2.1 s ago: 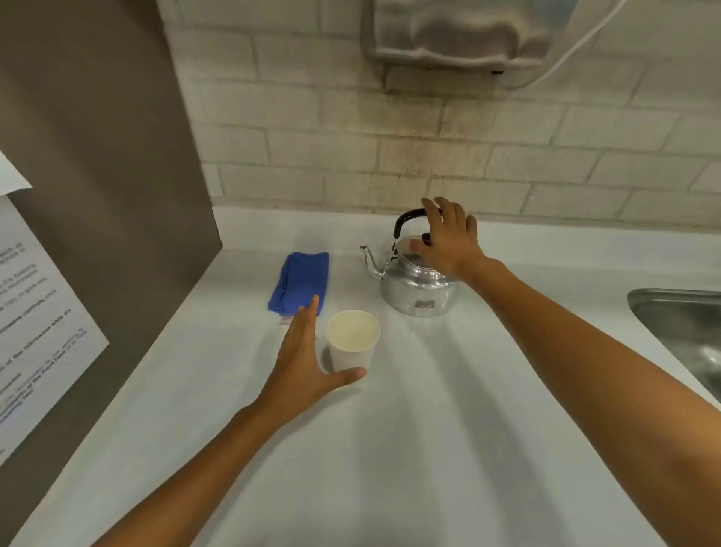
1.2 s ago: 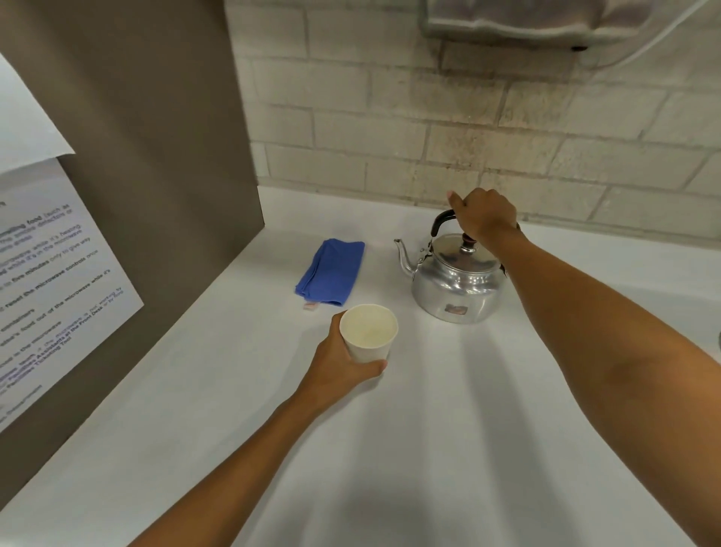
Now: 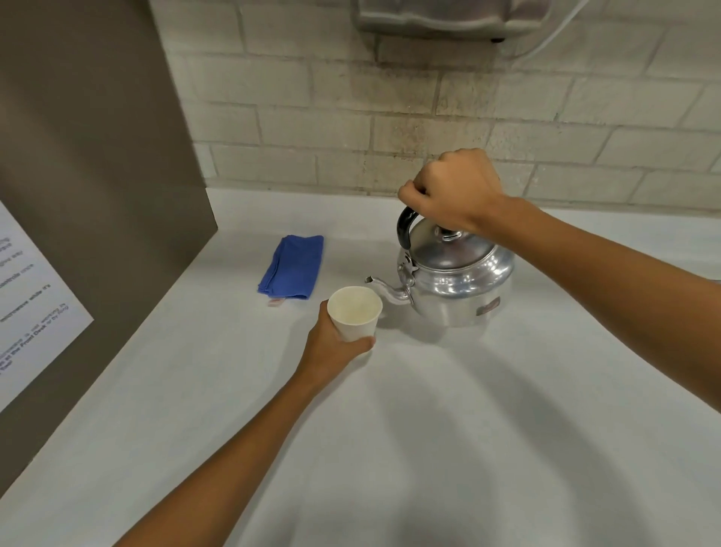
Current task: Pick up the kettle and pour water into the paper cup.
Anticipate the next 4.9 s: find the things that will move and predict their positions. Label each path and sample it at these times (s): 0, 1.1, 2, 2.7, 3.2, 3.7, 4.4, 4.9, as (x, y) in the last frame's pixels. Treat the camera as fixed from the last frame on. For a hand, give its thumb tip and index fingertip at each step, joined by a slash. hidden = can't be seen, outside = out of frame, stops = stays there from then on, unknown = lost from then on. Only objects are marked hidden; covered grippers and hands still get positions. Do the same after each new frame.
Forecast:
silver kettle with black handle: (460, 277) (454, 255) (462, 247) (464, 244) (469, 243) (473, 242) (471, 243) (462, 268)
right hand: (415, 178)/(449, 195) (383, 178)/(415, 182) (384, 177)/(417, 179) (380, 174)/(414, 174) (386, 174)/(416, 173) (385, 172)/(417, 173) (385, 174)/(419, 175) (409, 180)/(444, 192)

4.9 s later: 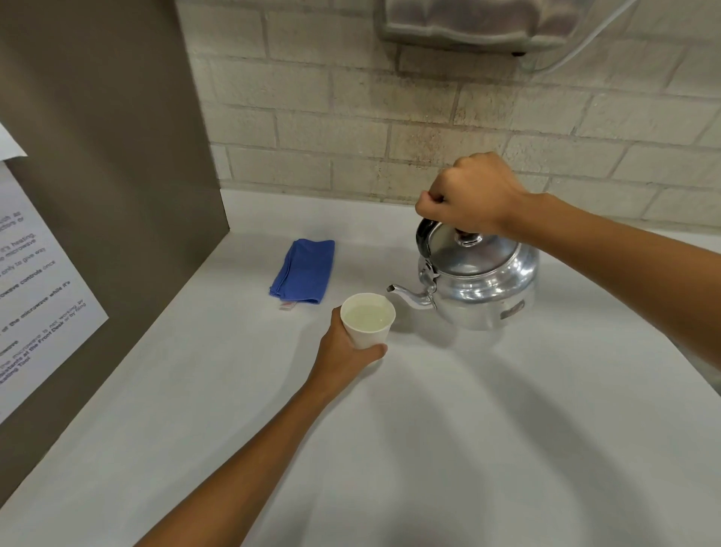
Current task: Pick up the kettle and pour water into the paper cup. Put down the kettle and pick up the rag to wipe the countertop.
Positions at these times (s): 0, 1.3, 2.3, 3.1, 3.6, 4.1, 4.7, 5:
silver kettle with black handle: (481, 280) (424, 268) stops
blue rag: (304, 271) (304, 271) (304, 271) (310, 272) (323, 304) (256, 339) (250, 423) (218, 414)
left hand: (388, 344)/(356, 306) (388, 347)/(358, 308) (309, 305)/(309, 268) (326, 277)/(322, 258) (347, 294)/(346, 269) (284, 327)/(282, 299) (287, 399)/(271, 361) (248, 389)/(236, 357)
right hand: (430, 190)/(466, 203) (422, 188)/(431, 207) (423, 292)/(439, 269) (402, 341)/(425, 316) (402, 340)/(425, 315) (403, 341)/(425, 318) (406, 344)/(425, 320) (410, 346)/(426, 321)

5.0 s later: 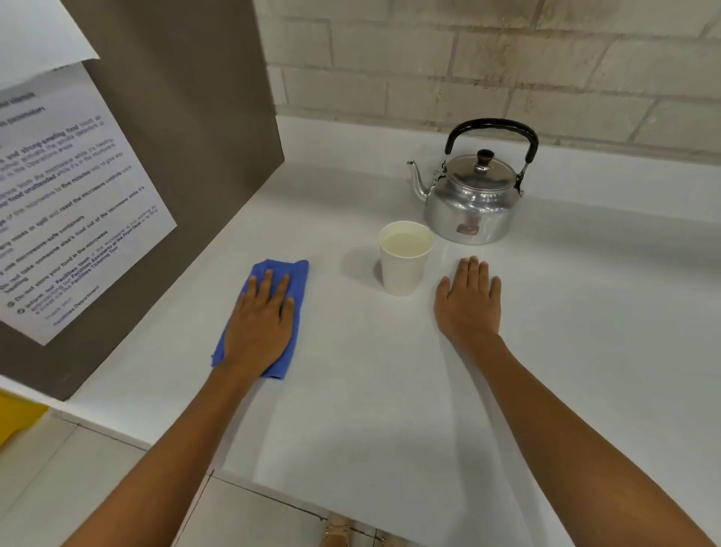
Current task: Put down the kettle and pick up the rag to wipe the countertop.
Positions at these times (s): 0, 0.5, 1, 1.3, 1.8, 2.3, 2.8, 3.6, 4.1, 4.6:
blue rag: (264, 318) (386, 381) (383, 380) (459, 399) (495, 358) (478, 307) (547, 307) (395, 399) (309, 305) (322, 304)
left hand: (290, 300)/(281, 272) (424, 360)/(412, 319) (322, 300)/(316, 272) (321, 301)/(315, 273) (321, 301)/(315, 271) (322, 301)/(314, 269) (324, 301)/(316, 270) (290, 298)/(286, 270) (259, 287)/(255, 258) (354, 292)/(341, 261)
right hand: (448, 281)/(470, 260) (457, 278)/(472, 259) (361, 341)/(396, 308) (446, 366)/(469, 329) (486, 335)/(491, 300) (467, 293)/(455, 263) (541, 287)/(547, 263) (388, 366)/(409, 326) (298, 284)/(313, 256) (438, 311)/(457, 283)

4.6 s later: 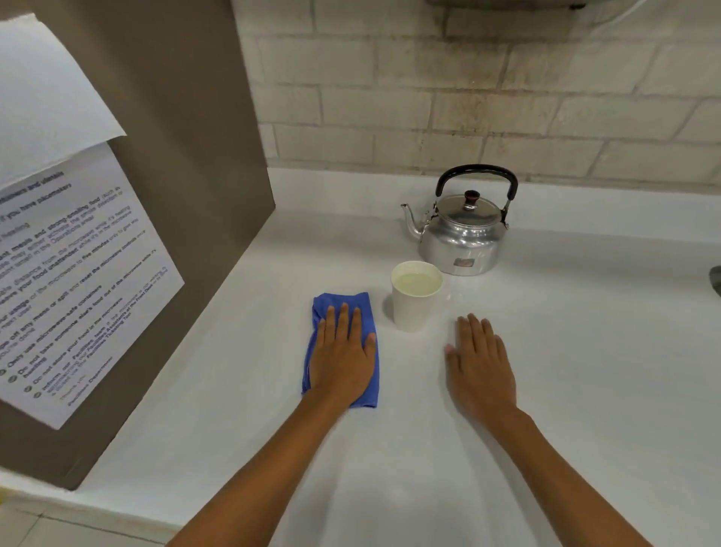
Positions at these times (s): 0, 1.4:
blue rag: (341, 348) (355, 256)
left hand: (369, 333)/(351, 303) (371, 249)/(368, 233)

